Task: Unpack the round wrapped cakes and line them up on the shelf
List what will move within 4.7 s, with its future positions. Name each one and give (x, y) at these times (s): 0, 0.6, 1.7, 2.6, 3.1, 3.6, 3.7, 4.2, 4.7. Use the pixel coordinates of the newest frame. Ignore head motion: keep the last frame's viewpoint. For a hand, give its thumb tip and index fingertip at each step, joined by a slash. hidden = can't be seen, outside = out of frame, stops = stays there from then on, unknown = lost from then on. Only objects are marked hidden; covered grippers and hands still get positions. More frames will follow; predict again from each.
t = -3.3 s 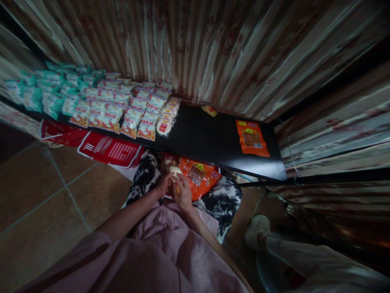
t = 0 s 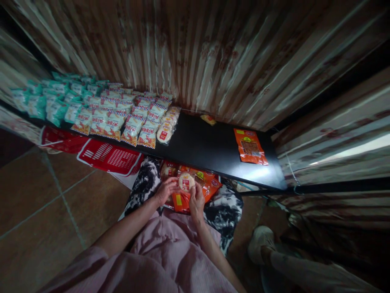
round wrapped cake with red label: (186, 182) (182, 178) (173, 158) (168, 146) (166, 141) (165, 139) stops
left hand: (177, 184)/(178, 180) (172, 175)/(175, 174) (164, 159)/(167, 155) (161, 147)/(163, 143) (160, 145)/(161, 140) (162, 148)/(164, 142) (162, 148)/(165, 142) (163, 149)/(167, 143) (165, 151)/(169, 144)
right hand: (194, 187)/(193, 183) (190, 184)/(189, 181) (179, 163)/(179, 160) (173, 149)/(173, 148) (171, 144)/(172, 144) (171, 141)/(171, 142) stops

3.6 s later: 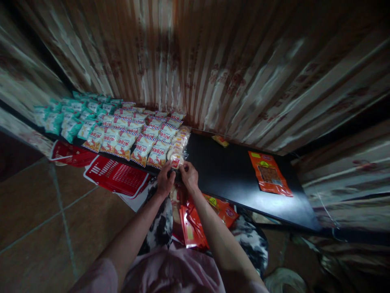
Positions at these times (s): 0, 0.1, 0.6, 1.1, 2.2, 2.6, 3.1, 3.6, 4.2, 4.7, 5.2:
left hand: (172, 172)/(175, 165) (173, 172)/(175, 165) (173, 173)/(177, 166) (175, 175)/(180, 167) (175, 192)/(182, 191) (177, 219)/(182, 213) (176, 211)/(177, 198) (177, 201)/(175, 191) (181, 207)/(181, 199) (178, 204)/(178, 197) (175, 204)/(177, 200)
right hand: (181, 165)/(181, 165) (181, 164)/(180, 164) (178, 165)/(180, 163) (181, 167)/(181, 162) (179, 213)/(175, 212) (178, 223)/(173, 219) (179, 221)/(176, 220) (180, 209)/(177, 208) (184, 206)/(181, 208) (181, 207)/(180, 200) (185, 212)/(183, 205)

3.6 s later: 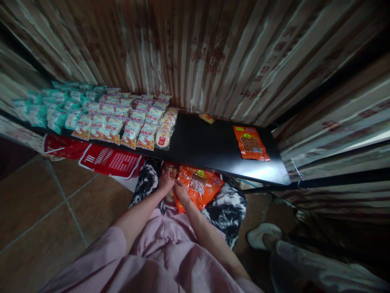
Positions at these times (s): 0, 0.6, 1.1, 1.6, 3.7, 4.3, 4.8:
round wrapped cake with red label: hidden (172, 175) (172, 175) (172, 176) (184, 188) (181, 182) (183, 182)
left hand: (170, 177)/(169, 169) (174, 181)/(174, 175) (171, 179)/(171, 173) (167, 178)/(169, 175) (176, 184)/(176, 179) (175, 181)/(174, 184) (180, 187)/(179, 186)
right hand: (173, 183)/(170, 183) (176, 180)/(174, 182) (173, 180)/(172, 176) (176, 184)/(175, 179) (187, 188)/(186, 190) (188, 186)/(188, 184) (190, 186)/(190, 185)

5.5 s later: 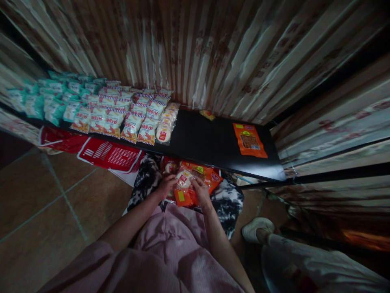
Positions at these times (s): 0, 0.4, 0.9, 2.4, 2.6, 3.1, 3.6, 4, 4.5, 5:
round wrapped cake with red label: (183, 179) (182, 177) (184, 178) (164, 143) stops
left hand: (179, 180)/(179, 179) (177, 178)/(178, 177) (179, 179)/(181, 181) (158, 147)/(158, 142) (159, 148)/(158, 141) (159, 150)/(159, 141) stops
right hand: (190, 179)/(191, 182) (188, 179)/(187, 179) (191, 177)/(189, 176) (169, 145)/(169, 148) (168, 144)/(169, 147) (169, 142)/(169, 145) (168, 143)/(170, 142) stops

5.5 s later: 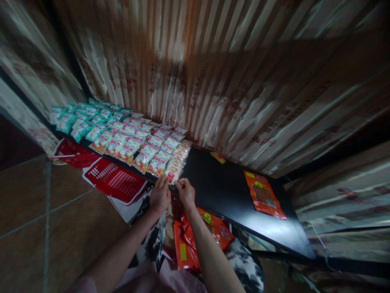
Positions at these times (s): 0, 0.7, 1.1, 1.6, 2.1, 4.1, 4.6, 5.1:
orange snack packet: (210, 232) (210, 232) (210, 232) (210, 232) (210, 232) (203, 232) stops
left hand: (166, 189)/(170, 179) (168, 190)/(171, 178) (168, 191)/(172, 178) (168, 191)/(172, 182) (170, 195)/(175, 186) (178, 229)/(179, 222) unknown
right hand: (177, 181)/(179, 184) (177, 181)/(177, 186) (177, 182)/(176, 186) (182, 185)/(179, 187) (203, 217)/(199, 217) (202, 236)/(205, 226) stops

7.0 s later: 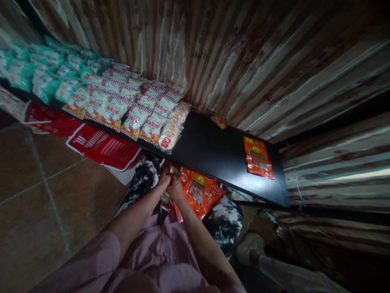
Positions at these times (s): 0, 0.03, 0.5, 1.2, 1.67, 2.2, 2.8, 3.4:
round wrapped cake with red label: (173, 171) (173, 170) (174, 173) (176, 174) (178, 179) (182, 187) (186, 183) (192, 176)
right hand: (171, 182)/(168, 174) (171, 182)/(169, 174) (171, 184)/(168, 174) (176, 185)/(175, 177) (181, 187)/(181, 181) unknown

